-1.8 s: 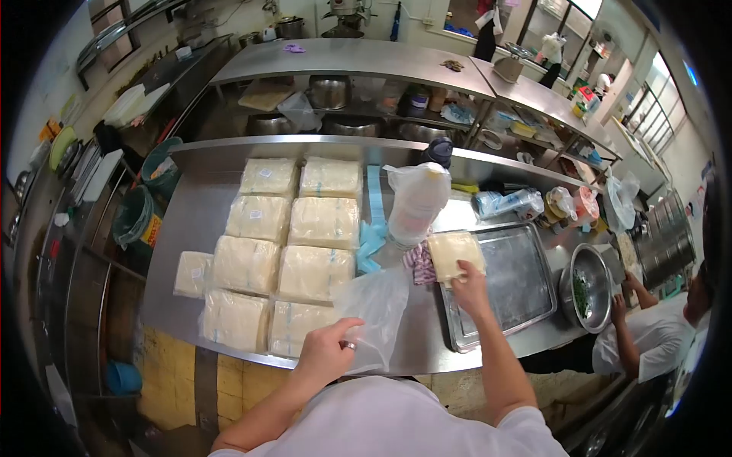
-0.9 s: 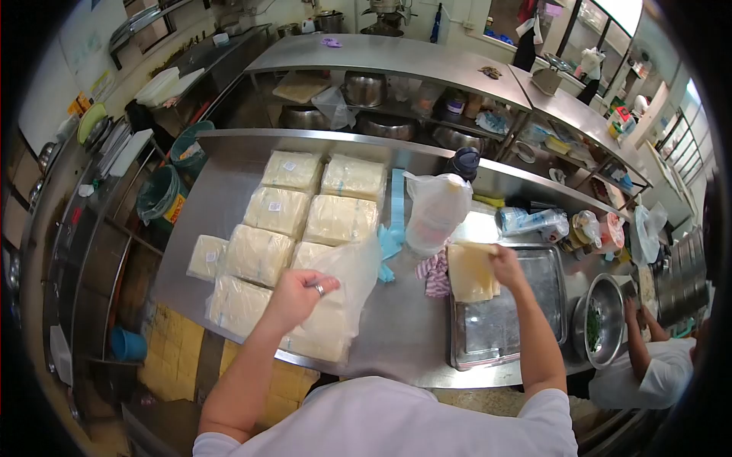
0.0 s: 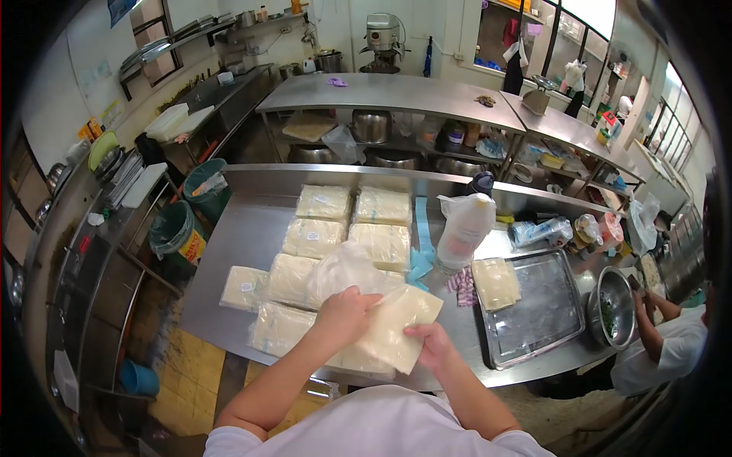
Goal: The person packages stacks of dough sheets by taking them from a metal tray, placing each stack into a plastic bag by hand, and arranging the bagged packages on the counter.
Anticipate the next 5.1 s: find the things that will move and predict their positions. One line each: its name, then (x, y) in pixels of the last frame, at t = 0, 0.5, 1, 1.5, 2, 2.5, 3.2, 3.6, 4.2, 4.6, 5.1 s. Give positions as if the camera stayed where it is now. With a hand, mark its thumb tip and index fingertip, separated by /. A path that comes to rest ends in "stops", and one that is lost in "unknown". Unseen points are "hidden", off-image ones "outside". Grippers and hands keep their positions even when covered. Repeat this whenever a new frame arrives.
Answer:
stack of pale dough sheets: (400, 326) (392, 310) (404, 304) (388, 289) (417, 297) (418, 291) (416, 311) (440, 340) (440, 342) (434, 337) (440, 340)
clear plastic bag: (347, 274) (367, 292) (378, 276) (378, 275) (393, 286) (405, 285) (407, 306) (439, 340) (440, 343) (434, 337) (442, 342)
left hand: (365, 311)/(376, 294) (342, 314)/(339, 307) (375, 310)/(368, 291) (417, 315)/(422, 309) (394, 324)/(388, 325) (411, 316)/(404, 317) (447, 357)/(453, 352) (431, 378)/(429, 372) (437, 401)/(432, 402) (466, 367)/(468, 357) (450, 390)/(446, 385)
right hand: (407, 332)/(394, 314) (394, 316)/(396, 296) (392, 326)/(393, 312) (387, 321)/(390, 302) (418, 307)/(417, 291) (411, 308)/(410, 296) (434, 325)/(424, 324) (448, 343)/(441, 339) (457, 348)/(444, 344) (442, 354)/(436, 352) (449, 341)/(441, 335)

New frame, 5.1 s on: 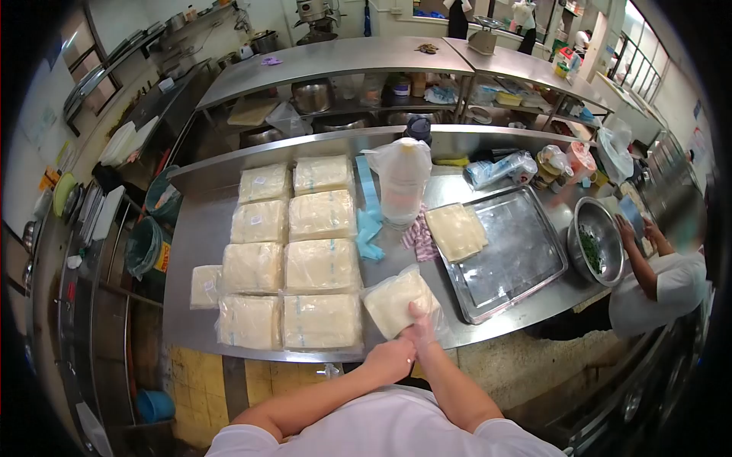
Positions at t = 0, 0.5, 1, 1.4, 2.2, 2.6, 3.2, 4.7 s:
stack of pale dough sheets: (399, 303) (401, 296) (402, 300) (414, 310) (413, 309) (410, 309) (405, 300) (265, 221)
clear plastic bag: (401, 305) (404, 305) (405, 311) (414, 323) (414, 322) (410, 311) (407, 299) (266, 221)
left hand: (418, 356)/(413, 351) (393, 346)/(389, 344) (410, 362)/(406, 338) (399, 308)/(391, 298) (394, 333)/(380, 340) (392, 332)/(408, 332) (411, 328)/(408, 303) (235, 222)/(232, 216)
right hand: (411, 303)/(404, 297) (396, 333)/(397, 304) (427, 359)/(431, 342) (442, 347)/(445, 335) (443, 351)/(446, 350) (448, 319)/(439, 315) (417, 306)/(420, 308) (276, 182)/(282, 171)

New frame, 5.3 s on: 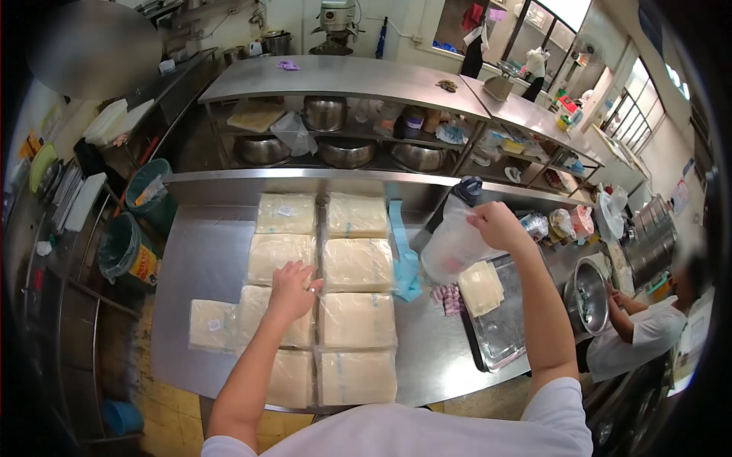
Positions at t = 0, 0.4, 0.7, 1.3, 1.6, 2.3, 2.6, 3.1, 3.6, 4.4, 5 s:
stack of pale dough sheets: (480, 288) (480, 288) (480, 288) (477, 288) (483, 291) (467, 408) (455, 401) (454, 377) (466, 364) (453, 384) (468, 379)
clear plastic bag: (460, 238) (527, 233) (460, 315) (435, 350) (442, 355) (437, 323) (425, 346) (436, 339) (444, 331) (453, 342) (457, 348)
left hand: (321, 283)/(312, 269) (440, 293)/(437, 276) (457, 335)/(449, 319) (449, 383)/(453, 359) (450, 372)/(450, 353) (448, 347)/(451, 328) (416, 391)/(440, 369) (411, 379)/(407, 378) (438, 396)/(443, 387) (490, 374)/(500, 369) (462, 387)/(456, 376)
right hand: (471, 219)/(473, 218) (574, 204)/(567, 213) (498, 284)/(496, 280) (484, 282)/(483, 273) (488, 291)/(482, 282) (483, 421)/(477, 390) (461, 410)/(459, 384) (461, 382)/(465, 365) (463, 374)/(469, 360) (451, 382)/(452, 371) (469, 386)/(468, 366)

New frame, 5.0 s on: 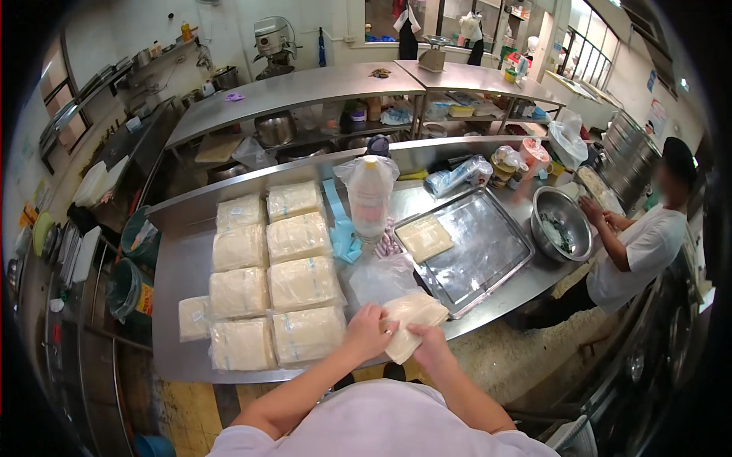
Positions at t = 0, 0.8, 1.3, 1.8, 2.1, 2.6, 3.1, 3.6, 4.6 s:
stack of pale dough sheets: (412, 320) (393, 306) (392, 305) (381, 316) (383, 315) (391, 304) (390, 294) (392, 305) (408, 295)
clear plastic bag: (383, 286) (369, 290) (372, 295) (374, 306) (379, 309) (389, 303) (390, 297) (392, 309) (414, 303)
left hand: (396, 324)/(386, 313) (382, 323)/(380, 326) (400, 318)/(397, 316) (421, 318)/(423, 314) (427, 330)/(430, 326) (391, 342)/(387, 336) (393, 348)/(392, 349) (397, 361)/(394, 363) (349, 310)/(354, 313)
right hand: (410, 325)/(408, 307) (398, 307)/(393, 296) (395, 321)/(388, 317) (398, 318)/(389, 317) (402, 320)/(395, 318) (396, 310)/(393, 305) (400, 303)/(395, 302) (403, 312)/(397, 312) (414, 307)/(417, 289)

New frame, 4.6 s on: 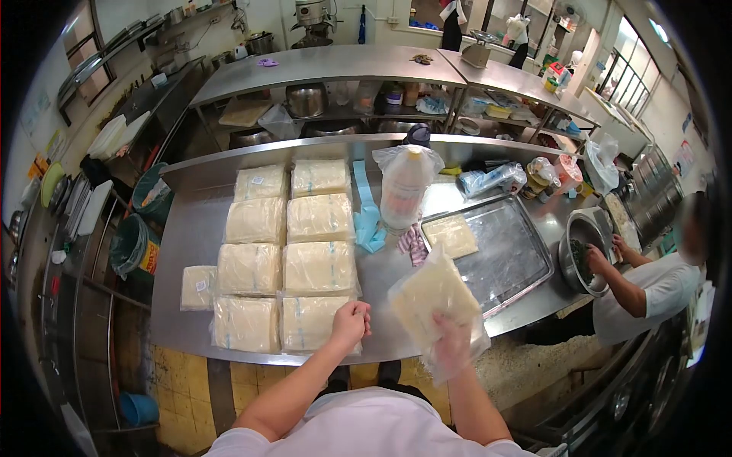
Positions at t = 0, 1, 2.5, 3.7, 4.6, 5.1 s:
stack of pale dough sheets: (435, 303) (406, 308) (400, 293) (405, 309) (381, 292) (304, 271)
clear plastic bag: (437, 311) (406, 313) (400, 306) (404, 313) (385, 293) (310, 273)
left hand: (366, 305)/(370, 308) (398, 345)/(402, 342) (394, 345)/(392, 330) (389, 339)/(396, 343) (382, 296)/(388, 293) (272, 259)/(300, 263)
right hand: (437, 316)/(443, 296) (382, 322)/(379, 301) (429, 339)/(430, 322) (439, 316)/(430, 320) (385, 262)/(385, 264) (332, 220)/(326, 221)

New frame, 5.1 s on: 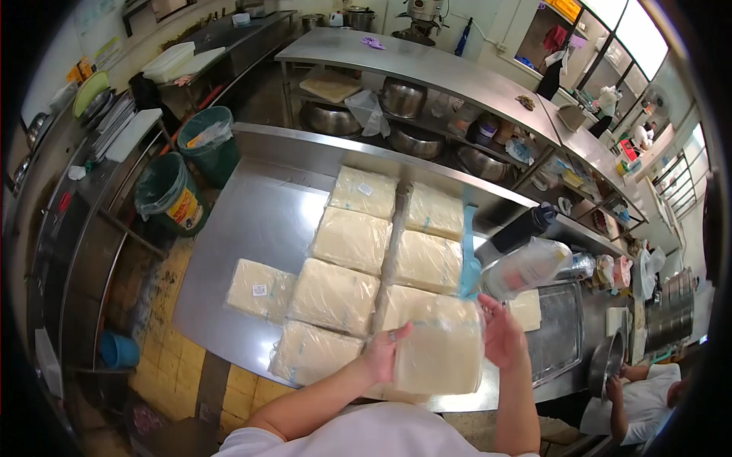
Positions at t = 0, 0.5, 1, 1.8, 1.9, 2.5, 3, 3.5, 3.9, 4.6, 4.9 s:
stack of pale dough sheets: (439, 346) (378, 204) (367, 190) stops
clear plastic bag: (439, 346) (379, 205) (367, 190) stops
stack of pale dough sheets: (525, 310) (525, 310) (525, 310) (525, 310) (525, 310) (525, 310) (525, 310) (527, 307) (529, 302) (575, 315) (557, 356)
clear plastic bag: hidden hidden (525, 262) (530, 267) (535, 267) (596, 244) (501, 347) (475, 349) (471, 367) (472, 357) (489, 359)
left hand: (404, 323)/(434, 334) (343, 197)/(350, 192) (340, 189)/(332, 182) (429, 291)/(430, 279) (436, 311)/(438, 299) (494, 321)/(495, 310) (513, 354)/(511, 339) (503, 371)/(506, 357) (502, 387)/(507, 375) (501, 360)/(498, 357) (511, 374)/(516, 360)
right hand: (491, 308)/(477, 300) (403, 210)/(403, 207) (389, 198)/(397, 193) (555, 252)/(554, 242) (566, 245)/(565, 239) (637, 231)/(631, 233) (547, 330)/(544, 328) (525, 326)/(523, 309) (527, 317)/(526, 301) (595, 320)/(585, 306) (578, 363)/(568, 347)

